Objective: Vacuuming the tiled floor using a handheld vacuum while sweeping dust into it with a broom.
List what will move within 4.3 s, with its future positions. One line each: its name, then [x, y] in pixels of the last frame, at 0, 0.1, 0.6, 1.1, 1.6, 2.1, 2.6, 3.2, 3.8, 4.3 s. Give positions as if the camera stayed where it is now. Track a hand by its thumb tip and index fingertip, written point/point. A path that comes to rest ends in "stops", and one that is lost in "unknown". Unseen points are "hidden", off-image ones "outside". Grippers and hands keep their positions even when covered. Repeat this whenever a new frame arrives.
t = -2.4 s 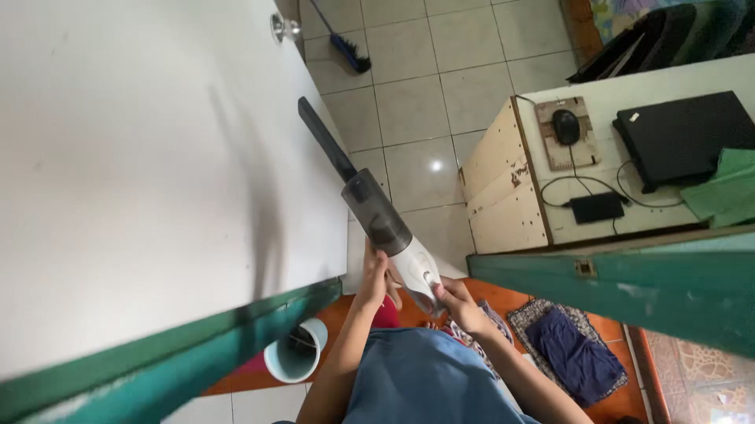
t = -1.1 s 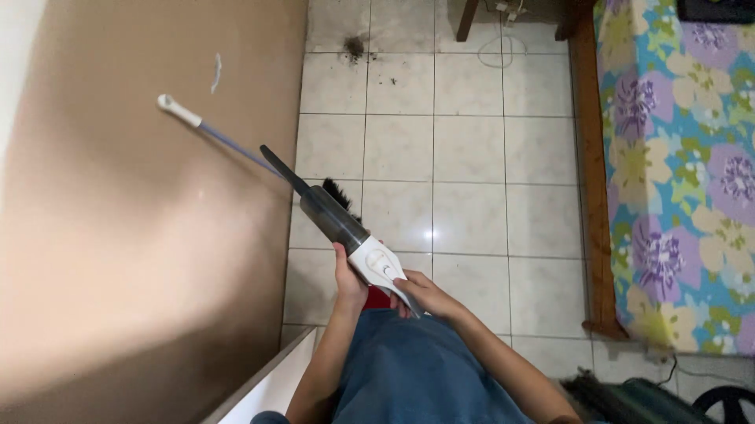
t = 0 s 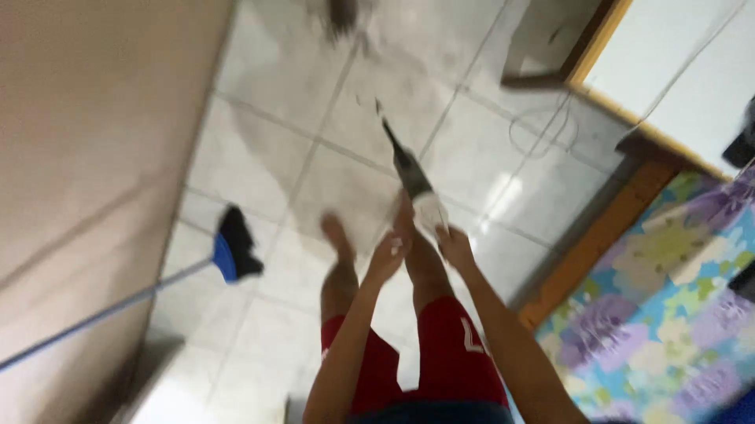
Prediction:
white and gray handheld vacuum: [415, 184] [419, 171] [414, 157] [403, 153] [386, 153] [415, 146] [420, 119] [386, 92] [390, 85] [381, 70]
left hand: [411, 243]/[404, 235] [420, 224]/[411, 200] [421, 196]/[413, 188] [412, 197]/[401, 188] [397, 212]/[388, 200] [392, 211]/[383, 201] [396, 210]/[387, 201] [371, 200]/[362, 192] [356, 185]/[348, 178] [393, 161]/[385, 152]
right hand: [438, 227]/[436, 239] [440, 210]/[437, 223] [430, 189]/[428, 205] [416, 185]/[415, 202] [403, 180]/[417, 173] [424, 174]/[422, 191] [433, 146]/[432, 164] [402, 115]/[407, 134] [403, 112]/[408, 129] [401, 93]/[410, 107]

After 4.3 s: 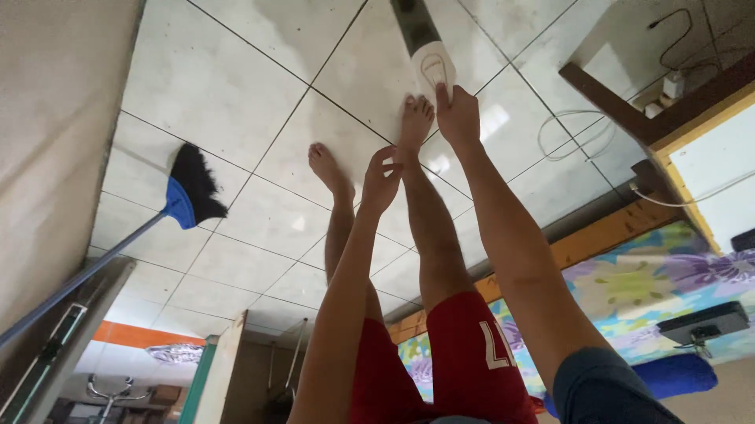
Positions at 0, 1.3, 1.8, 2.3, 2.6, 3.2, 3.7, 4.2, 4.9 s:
white and gray handheld vacuum: [420, 35] [421, 9] [431, 9] [416, 9] [417, 13] [428, 29] [435, 22] [449, 16] [450, 12]
left hand: [403, 167]/[395, 148] [378, 157]/[367, 143] [378, 154]/[367, 140] [375, 154]/[363, 140] [378, 154]/[366, 140] stops
right hand: [438, 83]/[443, 101] [443, 54]/[447, 79] [441, 31]/[443, 60] [436, 43]/[442, 71] [438, 56]/[443, 78] [449, 75]/[451, 99] [453, 67]/[451, 95] [462, 56]/[459, 81] [457, 26]/[457, 56]

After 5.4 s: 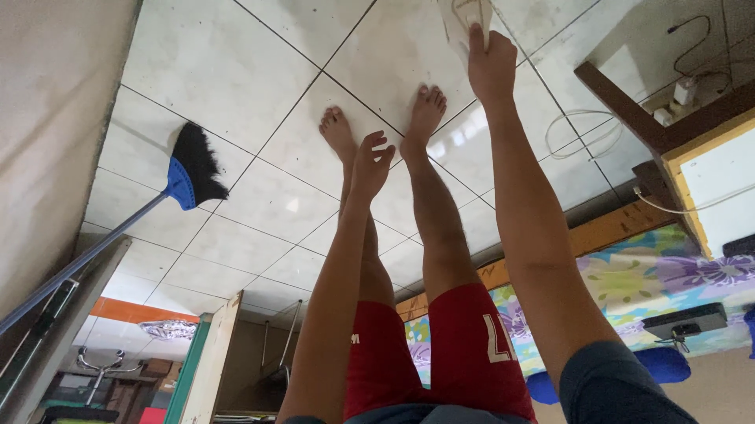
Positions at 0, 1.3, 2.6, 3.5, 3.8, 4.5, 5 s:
white and gray handheld vacuum: [465, 8] [475, 15] [475, 21] [453, 3] [468, 10] [483, 4] [471, 7]
right hand: [475, 25]/[475, 55] [493, 52]/[484, 86] [491, 65]/[480, 94] [456, 15]/[467, 33] [475, 26]/[482, 47] [484, 14]/[480, 40] [475, 19]/[483, 44]

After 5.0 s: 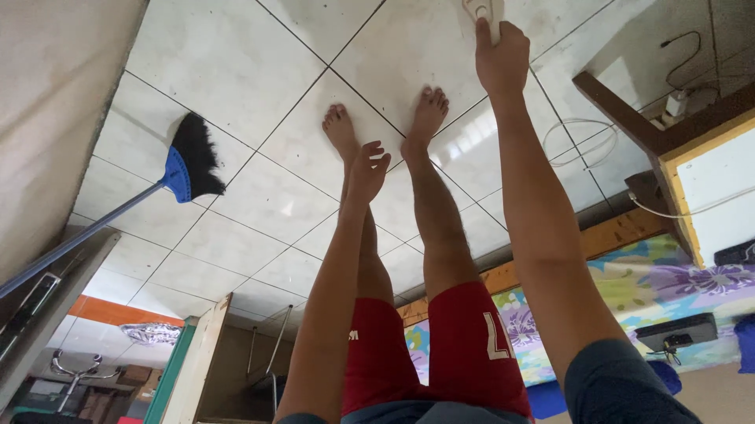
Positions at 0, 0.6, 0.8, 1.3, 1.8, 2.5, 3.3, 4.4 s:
white and gray handheld vacuum: [477, 7] [475, 3] [486, 4] [493, 13] [486, 14] [517, 18] [510, 19] [508, 15]
right hand: [481, 19]/[487, 45] [473, 10]/[497, 4] [492, 14]/[494, 40] [499, 32]/[498, 58] [497, 31]/[495, 55] [538, 14]/[533, 50] [526, 16]/[523, 47] [518, 1]/[516, 24]

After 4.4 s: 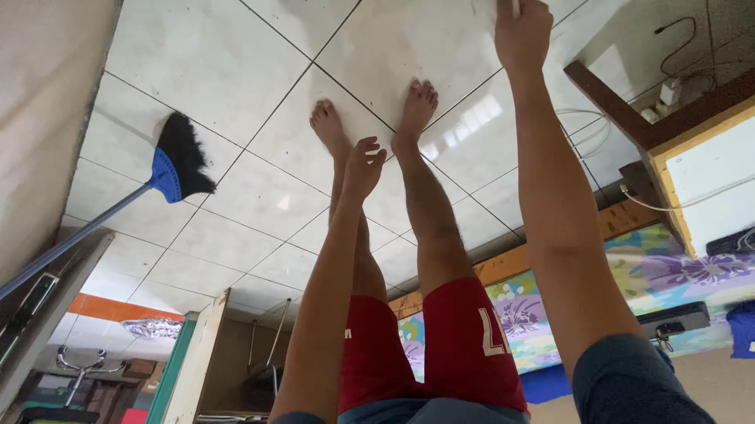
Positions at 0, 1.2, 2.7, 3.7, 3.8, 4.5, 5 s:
white and gray handheld vacuum: [495, 6] outside outside [476, 12] [476, 9] [440, 24] [439, 31]
left hand: [384, 151]/[374, 139] [344, 110]/[337, 90] [354, 117]/[345, 90] [364, 128]/[356, 100] [363, 126]/[355, 99] [360, 131]/[352, 106] [359, 128]/[351, 106]
right hand: outside/[505, 15] outside/[480, 19] [489, 38]/[489, 64] [495, 59]/[491, 93] [498, 60]/[487, 89] [473, 65]/[465, 96] [472, 71]/[463, 97]

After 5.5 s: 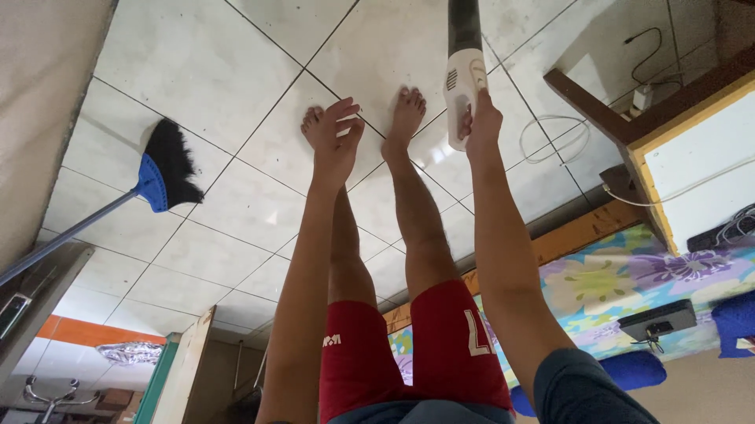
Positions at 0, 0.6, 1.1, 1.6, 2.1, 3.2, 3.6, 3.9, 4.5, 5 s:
white and gray handheld vacuum: [465, 41] [467, 31] [457, 37] [460, 27] [459, 31] [458, 26] [472, 22] [480, 22] [479, 38] [481, 46]
left hand: [359, 125]/[350, 100] [361, 125]/[353, 101] [363, 126]/[356, 102] [362, 129]/[353, 105] [362, 127]/[354, 102] [359, 128]/[351, 106] [357, 126]/[348, 104] [357, 127]/[350, 106] [378, 120]/[371, 99] [383, 123]/[379, 101]
right hand: [485, 86]/[467, 107] [485, 84]/[474, 97] [479, 88]/[465, 103] [479, 79]/[470, 94] [483, 84]/[474, 100] [482, 69]/[465, 88] [496, 69]/[479, 83] [507, 70]/[497, 84] stops

